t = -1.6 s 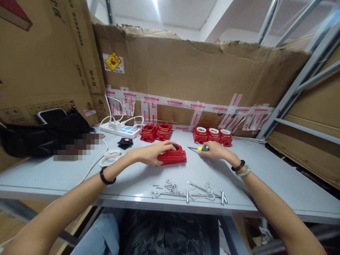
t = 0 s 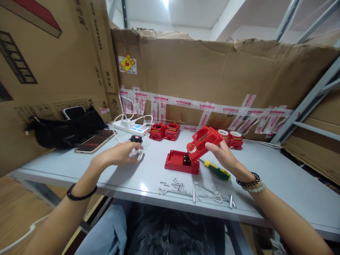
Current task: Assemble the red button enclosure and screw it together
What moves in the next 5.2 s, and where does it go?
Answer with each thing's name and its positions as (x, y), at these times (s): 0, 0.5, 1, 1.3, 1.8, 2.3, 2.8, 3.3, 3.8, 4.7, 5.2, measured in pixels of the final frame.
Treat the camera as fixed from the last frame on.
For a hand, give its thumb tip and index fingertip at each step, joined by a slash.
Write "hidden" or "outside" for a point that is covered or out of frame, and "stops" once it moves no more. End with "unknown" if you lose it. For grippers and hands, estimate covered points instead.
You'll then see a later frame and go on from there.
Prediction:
white plastic ring: (136, 154) (200, 135) (198, 139) (197, 141) (198, 144) stops
left hand: (138, 160)/(142, 150) (200, 144)/(201, 126) (199, 150)/(201, 130) (198, 152)/(201, 131) (198, 157)/(204, 135) (197, 150)/(200, 132) (194, 153)/(204, 136) (198, 150)/(197, 134) (197, 155)/(205, 134) (194, 157)/(205, 141) (197, 157)/(203, 136)
right hand: (204, 143)/(199, 140) (202, 150)/(203, 133) (197, 154)/(202, 133) (196, 156)/(202, 134) (199, 155)/(200, 140) (201, 153)/(200, 140) (198, 154)/(198, 141) (195, 161)/(200, 136) (197, 158)/(202, 136) (199, 157)/(201, 140) (197, 162)/(204, 139)

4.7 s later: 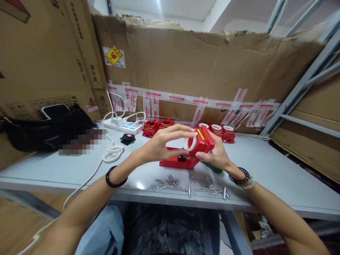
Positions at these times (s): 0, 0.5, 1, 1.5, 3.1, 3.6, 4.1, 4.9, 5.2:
red enclosure cover: (200, 142) (202, 142) (203, 141) (200, 145) (200, 148) (201, 149) (205, 156) (210, 129) (202, 132)
white plastic ring: (190, 142) (191, 141) (192, 141) (191, 140) (191, 139) (192, 140) (191, 148) (205, 122) (202, 122)
left hand: (188, 153)/(199, 136) (191, 153)/(197, 131) (191, 152)/(199, 134) (191, 154)/(194, 128) (193, 151)/(196, 130) (189, 152)/(199, 137) (188, 153)/(202, 144) (177, 159)/(180, 154) (180, 146)/(182, 129)
right hand: (193, 153)/(195, 136) (192, 157)/(198, 134) (194, 155)/(198, 134) (196, 147)/(193, 138) (201, 135)/(190, 140) (204, 128)/(186, 144) (201, 134)/(190, 161) (206, 129)/(211, 123) (204, 133)/(210, 124)

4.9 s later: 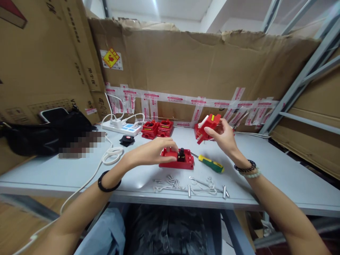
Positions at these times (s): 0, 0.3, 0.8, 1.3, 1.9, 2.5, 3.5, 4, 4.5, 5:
red enclosure cover: (208, 128) (201, 132) (201, 134) (201, 137) stops
white plastic ring: (203, 122) (200, 122) (195, 130) (195, 135) stops
black square module with red center: (127, 140) (127, 140) (127, 143) (127, 140) (184, 152) stops
left hand: (176, 159)/(179, 155) (179, 146)/(180, 129) (139, 140)/(137, 137) (134, 136)/(133, 136) (185, 151)/(187, 150) (187, 153)/(184, 150) (165, 127)/(164, 128) (143, 147)/(141, 141) (173, 145)/(175, 138) (182, 149)/(186, 149)
right hand: (204, 129)/(210, 122) (202, 133)/(208, 124) (195, 139)/(206, 128) (196, 142)/(206, 132) stops

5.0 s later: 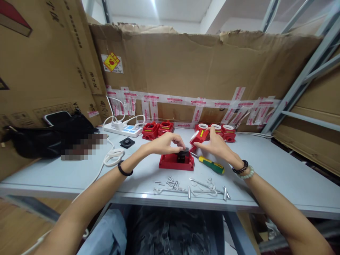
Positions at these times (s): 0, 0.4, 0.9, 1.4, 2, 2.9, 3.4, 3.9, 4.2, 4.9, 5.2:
red enclosure cover: (200, 138) (200, 137) (200, 138) (200, 137) (199, 137) (200, 138) (200, 138) (185, 136) (180, 145) (178, 155) (177, 155)
white plastic ring: (194, 136) (194, 136) (194, 136) (194, 136) (194, 136) (194, 136) (194, 136) (189, 128) (185, 138) (184, 150) (183, 149)
left hand: (181, 150)/(185, 150) (184, 153)/(183, 152) (184, 155)/(188, 147) (185, 156)/(187, 147) (185, 156)/(188, 146) (183, 158)/(189, 146) (181, 150)/(184, 140) (186, 151)/(188, 122) (180, 156)/(185, 133) (177, 168)/(186, 145) (179, 163)/(185, 146)
right hand: (195, 143)/(204, 132) (195, 144)/(205, 132) (195, 143)/(204, 132) (195, 144)/(205, 132) (196, 143)/(205, 133) (196, 144)/(205, 133) (195, 144)/(204, 130) (190, 142)/(199, 128) (182, 159)/(182, 140) (183, 159)/(183, 153) (183, 158)/(182, 153)

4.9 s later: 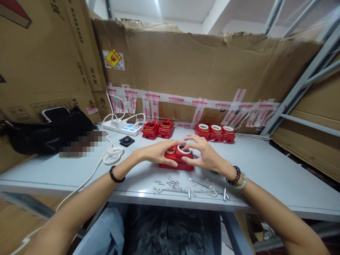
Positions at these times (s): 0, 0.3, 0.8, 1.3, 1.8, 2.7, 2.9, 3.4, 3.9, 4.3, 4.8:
green and yellow screwdriver: hidden hidden hidden hidden hidden (207, 159) (218, 139) (202, 149) (194, 156) (202, 149) (223, 130)
small silver screw: hidden hidden hidden hidden hidden hidden hidden hidden (177, 184) (182, 176) (197, 146)
left hand: (177, 167)/(186, 145) (179, 163)/(186, 146) (179, 165)/(186, 146) (179, 167)/(183, 145) (181, 168)/(184, 146) (184, 168)/(179, 152) stops
right hand: (184, 159)/(183, 153) (184, 157)/(183, 152) (183, 160)/(182, 154) (184, 161)/(181, 154) (183, 161)/(182, 155) (210, 163)/(213, 162) (216, 143)/(217, 141) (197, 143)/(200, 146) (188, 151)/(192, 154) (196, 144)/(200, 147) (221, 122)/(224, 127)

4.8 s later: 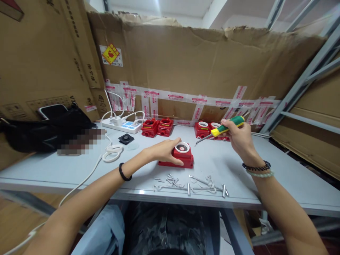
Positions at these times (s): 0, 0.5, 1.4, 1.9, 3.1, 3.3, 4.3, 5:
green and yellow screwdriver: (224, 127) (213, 128) (209, 130) (200, 127) (193, 125) stops
small silver screw: (197, 143) (191, 144) (190, 145) (190, 146) hidden hidden hidden hidden
right hand: (222, 119)/(225, 124) (210, 121)/(213, 126) (205, 124)/(208, 126) (196, 121)/(203, 128) (190, 115)/(188, 110) (189, 115)/(190, 114) (191, 116)/(185, 111) (192, 116)/(189, 108)

